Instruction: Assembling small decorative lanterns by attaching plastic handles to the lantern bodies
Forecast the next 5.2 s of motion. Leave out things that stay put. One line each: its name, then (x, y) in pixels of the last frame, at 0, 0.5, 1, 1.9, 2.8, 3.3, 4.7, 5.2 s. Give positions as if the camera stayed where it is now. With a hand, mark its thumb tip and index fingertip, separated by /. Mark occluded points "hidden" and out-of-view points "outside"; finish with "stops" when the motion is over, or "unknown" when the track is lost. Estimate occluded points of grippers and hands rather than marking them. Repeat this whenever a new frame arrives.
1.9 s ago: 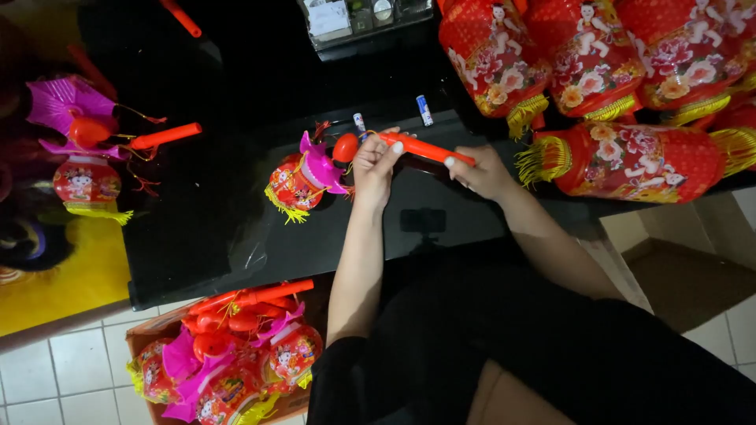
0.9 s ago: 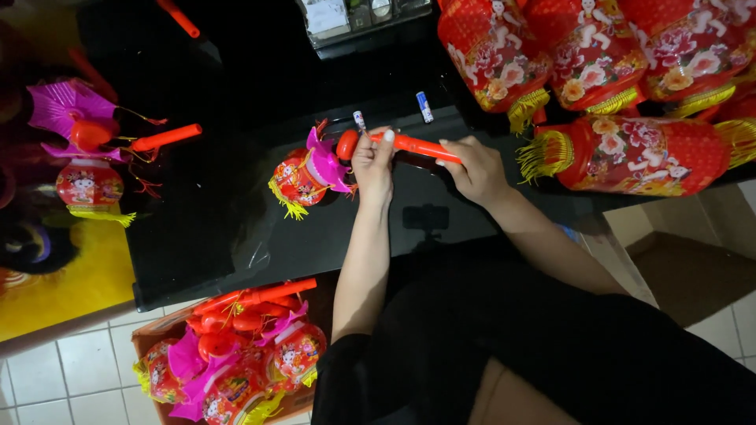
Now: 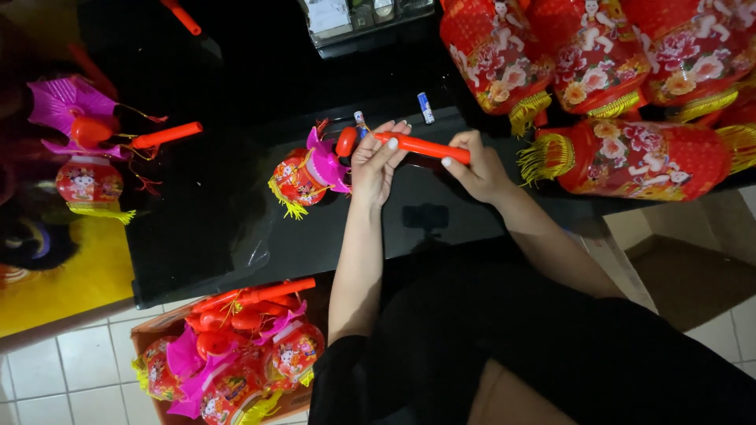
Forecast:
small red lantern with pink roof: (306, 176) (306, 176) (306, 176) (310, 173) (323, 171) (323, 210) (234, 354) (234, 354)
red plastic lantern handle: (424, 146) (424, 144) (426, 146) (430, 148) (424, 147) (360, 194) hidden hidden
small red lantern with pink roof: (67, 106) (67, 106) (67, 106) (67, 106) (67, 106) hidden hidden (91, 159)
left hand: (397, 142)/(393, 122) (399, 141)/(397, 125) (405, 142)/(402, 124) (418, 150)/(409, 129) (412, 179)/(412, 174) (355, 240)/(273, 211) (182, 272)/(106, 308) (143, 153)/(42, 154)
right hand: (446, 160)/(452, 149) (443, 160)/(448, 141) (439, 159)/(441, 141) (441, 158)/(449, 147) (433, 154)/(429, 139) (365, 188)/(373, 196) (304, 251)/(294, 236) (329, 159)/(329, 162)

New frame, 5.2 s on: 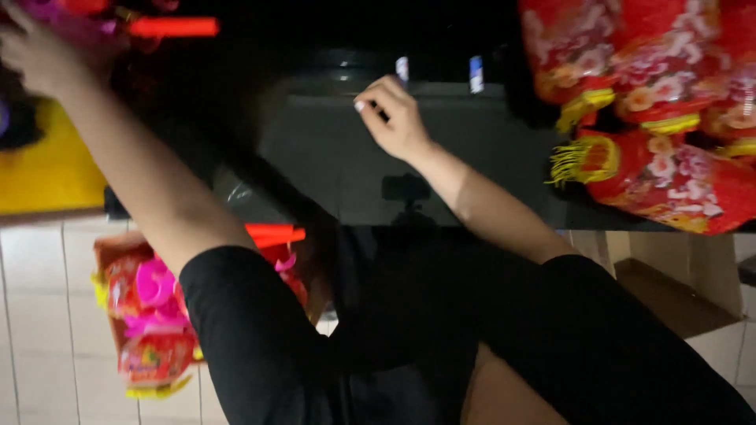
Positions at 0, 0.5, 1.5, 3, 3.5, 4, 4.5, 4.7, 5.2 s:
small red lantern with pink roof: (65, 24) (87, 66) (384, 128) (414, 97) (414, 89) (430, 67) (437, 74) (439, 98) (452, 90)
red plastic lantern handle: hidden hidden hidden (465, 154) (466, 155) (463, 142) (477, 141) (487, 148) (491, 144)
left hand: (130, 39)/outside (108, 78)/outside (350, 133)/(382, 98) (402, 64)/(399, 65) (326, 48)/(329, 27) (407, 77)/(392, 96) (367, 77)/(369, 84) (370, 63)/(383, 36) (392, 67)/(394, 54)
right hand: (360, 100)/(358, 103) (353, 96)/(351, 99) (421, 128)/(437, 91) (429, 110)/(435, 97) (437, 111)/(441, 104) (446, 86)/(462, 92) (466, 86)/(470, 99) (483, 96)/(475, 88) (480, 97)/(473, 82)

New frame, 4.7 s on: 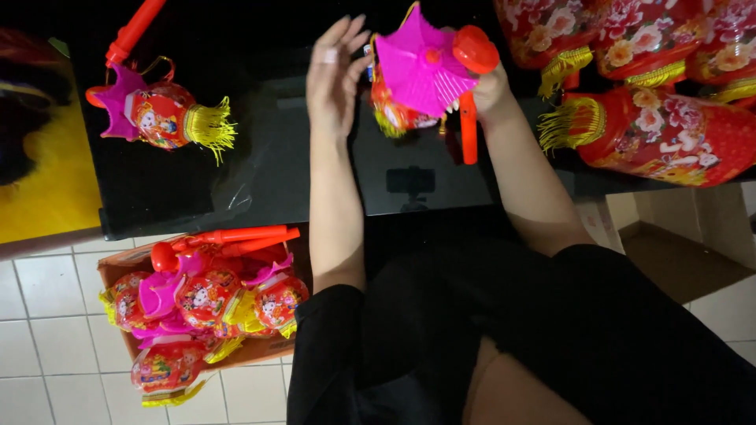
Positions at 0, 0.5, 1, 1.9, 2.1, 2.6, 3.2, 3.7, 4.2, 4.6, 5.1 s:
small red lantern with pink roof: (413, 80) (424, 69) (405, 64) (380, 56) (383, 54) (386, 55) (395, 68) (346, 92) (327, 131) (299, 119) (299, 119)
red plastic lantern handle: (468, 125) (473, 121) (462, 113) (450, 42) (455, 32) (452, 40) (448, 51) (440, 58) (418, 71) (431, 74) (428, 57)
left hand: (336, 53)/(347, 23) (362, 54)/(362, 41) (415, 100)/(406, 53) (368, 73)/(364, 33) (373, 73)/(369, 33) (374, 73)/(371, 35) (374, 70)/(385, 41) (335, 83)/(331, 68) (312, 102)/(314, 96) (422, 46)/(419, 40) (393, 35)/(399, 17)
right hand: (455, 72)/(446, 64) (454, 74)/(445, 58) (439, 55)/(431, 49) (449, 39)/(442, 23) (464, 28)/(444, 46) (462, 33)/(440, 52) (451, 38)/(433, 56) (444, 45)/(427, 65) (412, 76)/(398, 59) (432, 73)/(420, 52) (443, 66)/(438, 45)

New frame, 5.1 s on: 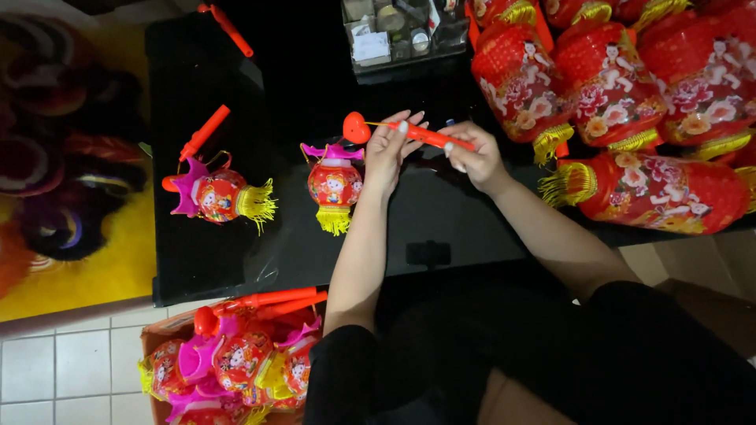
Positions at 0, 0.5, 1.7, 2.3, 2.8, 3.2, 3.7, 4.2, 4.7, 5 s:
red plastic lantern handle: (435, 139) (439, 140) (432, 139) (431, 140) (417, 160) (410, 167) (410, 161) (408, 166) (411, 164) (418, 134)
left hand: (405, 125)/(409, 112) (418, 135)/(417, 118) (406, 137)/(402, 122) (405, 134)/(402, 124) (391, 139)/(385, 152) (379, 140)/(377, 155) (377, 137)/(374, 155) (388, 133)/(381, 153) (375, 130)/(375, 151) (388, 126)/(401, 124)
right hand: (448, 145)/(442, 130) (449, 138)/(448, 158) (449, 142)/(443, 141) (439, 147)/(441, 134) (429, 164)/(421, 168) (425, 185)/(436, 180) (423, 171)/(436, 166) (424, 176)/(435, 180) (424, 177)/(416, 164) (429, 155)/(423, 138)

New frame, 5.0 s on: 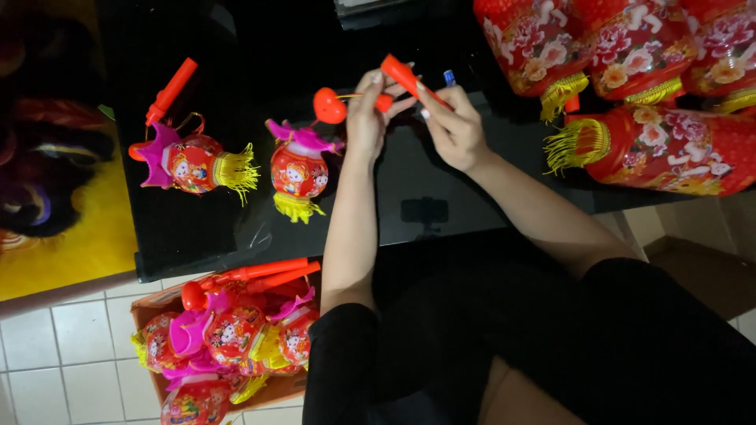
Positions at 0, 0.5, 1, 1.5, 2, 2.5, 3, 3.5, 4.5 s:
small red lantern with pink roof: (299, 169) (301, 156) (300, 150) (306, 129) (317, 118) stops
red plastic lantern handle: (416, 85) (342, 82) (362, 83) (393, 89) (408, 102) stops
blue and white AA battery: (393, 90) (393, 90) (399, 103) (433, 42) (444, 51) (435, 70) (433, 69) hidden hidden
blue and white AA battery: (450, 80) (450, 80) (450, 80) (450, 80) (450, 80) (450, 80) (450, 80) (450, 80) (443, 62)
left hand: (381, 76)/(396, 73) (323, 69)/(334, 53) (350, 64)/(364, 53) (391, 74)/(410, 67) (413, 91)/(432, 87) (412, 91)/(433, 98) (417, 94)/(435, 103) (410, 87)/(425, 97) (416, 92)/(431, 99)
right hand: (429, 110)/(422, 90) (378, 92)/(381, 51) (399, 82)/(392, 82) (443, 53)/(439, 37) (452, 44)/(450, 24) (443, 58)/(439, 47) (440, 58)/(442, 52) (431, 82)/(443, 51) (441, 55)/(447, 54)

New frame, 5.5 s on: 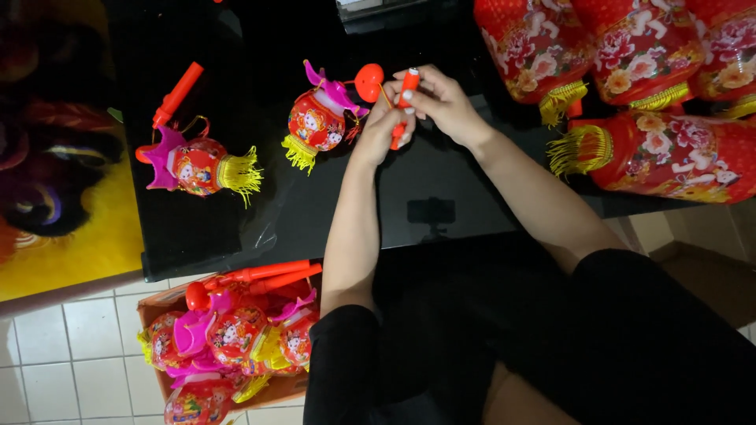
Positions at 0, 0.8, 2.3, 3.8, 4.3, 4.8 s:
small red lantern with pink roof: (318, 119) (287, 133) (297, 124) (308, 112) (317, 103) (320, 96)
red plastic lantern handle: (404, 106) (415, 110) (422, 103) (418, 103) (431, 117) (431, 118)
blue and white AA battery: (413, 72) (399, 92) hidden hidden hidden hidden
left hand: (411, 110)/(410, 100) (383, 89)/(386, 66) (409, 96)/(401, 74) (405, 95)/(396, 87) (408, 102)/(404, 75) (407, 106)/(408, 76)
right hand: (406, 94)/(398, 76) (411, 120)/(405, 92) (417, 116)/(419, 92) (413, 118)/(420, 108) (425, 102)/(422, 101) (430, 101)/(419, 131)

